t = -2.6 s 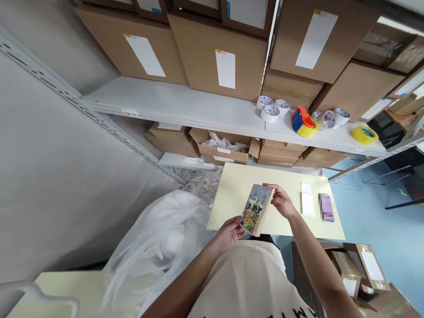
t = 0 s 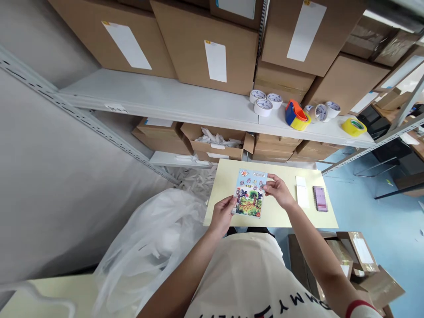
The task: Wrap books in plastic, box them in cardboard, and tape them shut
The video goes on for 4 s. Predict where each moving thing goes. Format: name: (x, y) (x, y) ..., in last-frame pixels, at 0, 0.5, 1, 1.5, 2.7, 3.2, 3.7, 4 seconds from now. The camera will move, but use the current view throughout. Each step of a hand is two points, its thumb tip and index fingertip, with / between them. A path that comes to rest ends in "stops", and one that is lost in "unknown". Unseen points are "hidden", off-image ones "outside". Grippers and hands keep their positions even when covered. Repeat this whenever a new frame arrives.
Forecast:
small illustrated book with pink back cover: (250, 193) (259, 195) (249, 198) (230, 187) (228, 177) stops
orange and blue tape dispenser with yellow tape: (297, 116) (297, 116) (297, 116) (297, 116) (297, 116) (297, 116) (293, 117) (300, 144)
left hand: (238, 198)/(241, 197) (252, 199)/(252, 199) (248, 206)/(242, 201) unknown
right hand: (263, 187)/(263, 176) (270, 207)/(270, 198) (258, 206)/(258, 200) (235, 195)/(236, 191) (235, 188)/(240, 178) (300, 132)/(307, 125) (300, 119)/(302, 115) (307, 157)/(314, 148)

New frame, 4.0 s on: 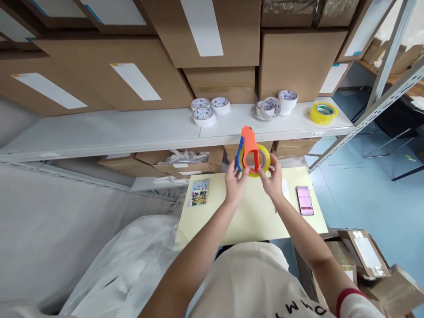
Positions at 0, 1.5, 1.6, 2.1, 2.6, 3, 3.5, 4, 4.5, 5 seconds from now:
orange and blue tape dispenser with yellow tape: (252, 154) (263, 198) stops
translucent white plastic wrap sheet: hidden hidden hidden hidden hidden hidden hidden (113, 314) outside outside
left hand: (248, 167)/(239, 156) (262, 214)/(260, 204) (260, 218)/(257, 209) (238, 237)/(236, 235) (209, 273)/(209, 267) outside outside (119, 316)/(115, 308) outside outside
right hand: (258, 169)/(268, 155) (266, 208)/(271, 197) (267, 211)/(273, 199) (261, 229)/(260, 216) (236, 247)/(232, 240) (204, 297)/(197, 291) outside/(146, 310) outside/(100, 314) outside (49, 312)/(68, 297)

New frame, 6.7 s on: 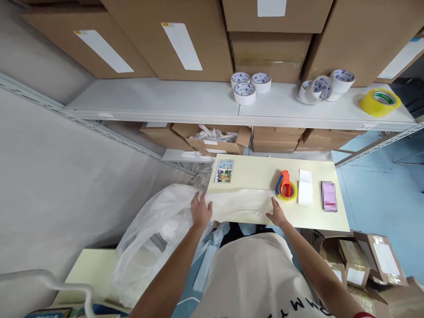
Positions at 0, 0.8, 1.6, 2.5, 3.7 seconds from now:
small illustrated book with pink back cover: (224, 171) (224, 171) (224, 171) (223, 173) (261, 204)
left hand: (209, 202)/(206, 193) (238, 213)/(230, 205) (238, 215)/(223, 200) (219, 179)/(218, 176) (254, 213)/(254, 204)
right hand: (267, 215)/(271, 197) (270, 218)/(264, 203) (270, 218)/(265, 199) (223, 186)/(235, 174) (265, 210)/(267, 208)

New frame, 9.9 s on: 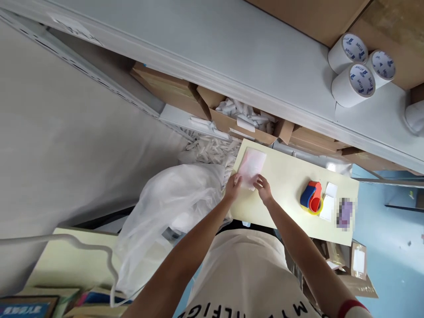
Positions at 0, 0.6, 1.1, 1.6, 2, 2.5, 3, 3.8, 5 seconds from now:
left hand: (241, 177)/(240, 174) (236, 190)/(234, 186) (245, 228)/(242, 223) (218, 296)/(215, 282) outside outside outside unknown
right hand: (253, 183)/(256, 174) (261, 198)/(263, 189) (270, 223)/(269, 215) (237, 273)/(237, 260) outside outside outside outside outside

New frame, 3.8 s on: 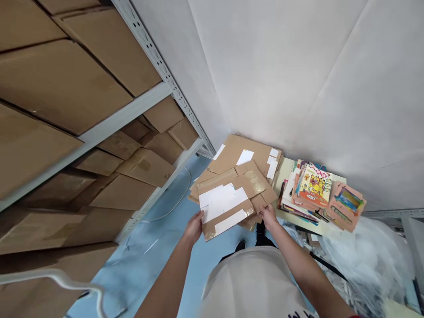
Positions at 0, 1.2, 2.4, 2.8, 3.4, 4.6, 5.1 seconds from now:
small cardboard box with white labels: (233, 200) outside outside outside outside outside outside
right hand: (258, 204)/(261, 205) outside outside outside outside outside outside

